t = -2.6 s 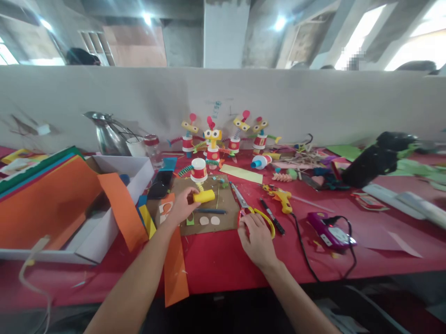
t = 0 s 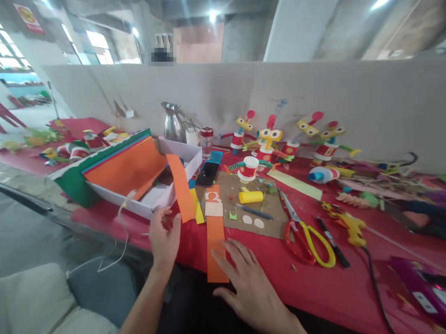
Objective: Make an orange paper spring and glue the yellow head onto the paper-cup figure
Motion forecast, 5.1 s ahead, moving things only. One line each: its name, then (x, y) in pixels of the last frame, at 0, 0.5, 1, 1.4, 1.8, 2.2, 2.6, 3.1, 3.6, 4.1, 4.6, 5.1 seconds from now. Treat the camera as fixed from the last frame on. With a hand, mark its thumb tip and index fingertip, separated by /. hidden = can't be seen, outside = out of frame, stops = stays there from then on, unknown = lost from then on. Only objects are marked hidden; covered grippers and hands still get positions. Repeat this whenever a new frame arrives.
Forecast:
wide orange paper strip: (181, 186) (180, 191) (219, 220) (238, 242) (236, 264) (232, 266) (242, 254) (243, 242) (242, 242) (236, 247) (252, 253) (246, 247)
long orange paper strip: (216, 234) (207, 219) (205, 220) (206, 213) (203, 207) stops
left hand: (178, 214)/(171, 207) (179, 210)/(176, 199) (209, 247)/(207, 245) (203, 242)/(210, 233) (215, 255)/(220, 249) (197, 237)/(190, 225) (181, 223)/(182, 221) (181, 203)/(185, 205) (181, 203)/(183, 207) (205, 220)/(201, 209) (218, 234)/(215, 220) (216, 233)/(211, 216)
right hand: (216, 289)/(213, 252) (205, 254)/(199, 243) (224, 242)/(220, 231) (251, 250)/(246, 232) (253, 273)/(245, 256) (258, 267)/(251, 254) (270, 262)/(266, 262) (271, 257)/(266, 255) (270, 256)/(265, 255) (265, 256)/(261, 254) (315, 252)/(308, 250) (314, 246)/(309, 234)

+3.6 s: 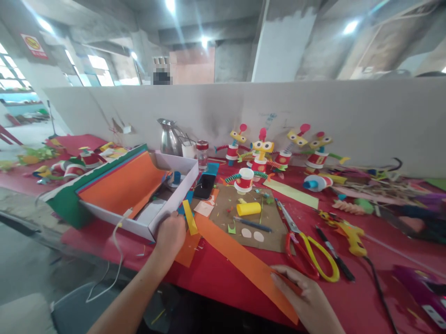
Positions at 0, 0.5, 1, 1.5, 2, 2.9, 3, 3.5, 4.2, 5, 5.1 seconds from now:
wide orange paper strip: (242, 260) (236, 265) (251, 271) (243, 265) (246, 257) (248, 259) (249, 259) (246, 259) (247, 265) (196, 212) (194, 208)
left hand: (178, 219)/(180, 223) (203, 237)/(198, 225) (216, 251)/(213, 236) (215, 250)/(209, 232) (218, 244)/(210, 227) (241, 271)/(242, 272) (241, 270)/(241, 273) (237, 270)/(241, 267) (232, 275)/(236, 266) (186, 231)/(188, 222) (183, 230)/(184, 218)
right hand: (271, 273)/(266, 273) (266, 273)/(262, 272) (316, 266)/(310, 264) (315, 259)/(309, 247) (293, 268)/(290, 254) (268, 277)/(261, 267) (268, 277)/(261, 267) (267, 277)/(259, 274) (293, 290)/(284, 285) (225, 259)/(216, 258) (212, 262)/(206, 253)

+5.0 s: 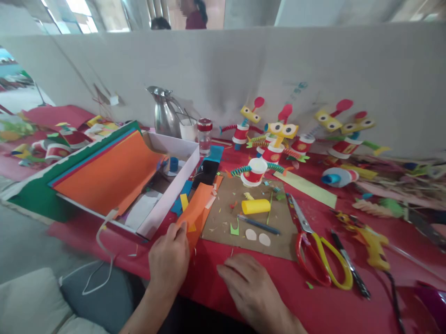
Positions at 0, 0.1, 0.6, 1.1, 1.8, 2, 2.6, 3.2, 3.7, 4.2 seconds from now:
wide orange paper strip: (194, 208) (193, 202) (193, 187) (186, 183) (190, 199) stops
long orange paper strip: (202, 217) (202, 217) (199, 216) (202, 217) (238, 261) (247, 273) (261, 278) (254, 278) (247, 275) (252, 276)
left hand: (182, 233)/(185, 221) (178, 230)/(180, 216) (179, 220)/(183, 210) (176, 212)/(180, 199) (208, 214)/(216, 206) (220, 225)/(229, 221) (244, 295)/(252, 261) (245, 310)/(253, 275) (208, 269)/(218, 250) (230, 299)/(237, 269)
right hand: (226, 273)/(216, 270) (211, 272)/(204, 260) (198, 254)/(195, 257) (196, 259)/(192, 260) (265, 299)/(262, 309) (283, 309)/(277, 313) (315, 308)/(301, 298) (281, 314)/(273, 284) (293, 306)/(288, 277) (272, 313)/(269, 282)

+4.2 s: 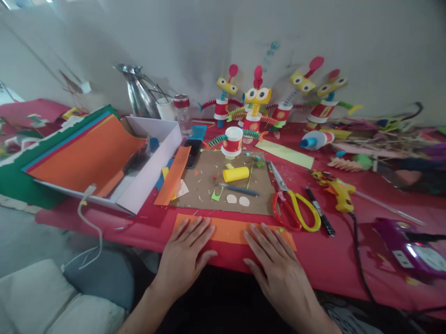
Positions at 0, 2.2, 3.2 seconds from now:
left hand: (211, 252)/(215, 227) outside/(2, 153) (239, 253)/(241, 245)
right hand: (248, 258)/(245, 234) (255, 248)/(243, 239) (264, 245)/(248, 238)

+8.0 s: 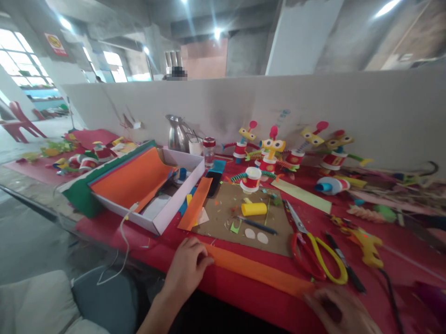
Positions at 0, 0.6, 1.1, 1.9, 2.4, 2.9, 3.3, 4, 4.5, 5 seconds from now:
long orange paper strip: (253, 270) (253, 268) (250, 268) (252, 271) (256, 274) (251, 276) (251, 265) (249, 265) (262, 270) (264, 269)
left hand: (211, 255)/(206, 260) (204, 250)/(199, 253) (201, 253)/(200, 256) (220, 263)/(214, 265) (204, 258)/(205, 260) (228, 283)/(242, 272) (259, 317)/(261, 281) (212, 288)/(212, 258) (262, 277)/(260, 277) (263, 273)/(257, 274)
right hand: (307, 290)/(315, 301) (315, 293)/(321, 304) (300, 296)/(302, 285) unknown

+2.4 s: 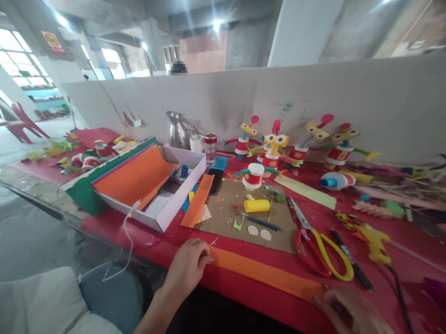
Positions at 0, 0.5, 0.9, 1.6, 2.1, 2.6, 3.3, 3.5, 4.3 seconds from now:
long orange paper strip: (260, 273) (255, 275) (254, 264) (253, 264) (266, 269) (268, 268) (253, 260) (255, 262) (254, 264)
left hand: (208, 256)/(208, 259) (232, 282)/(246, 271) (263, 316)/(265, 280) (216, 286)/(215, 256) (267, 277)/(264, 276) (267, 272)/(261, 273) (257, 301)/(264, 273) (235, 289)/(238, 259) (211, 250)/(215, 248)

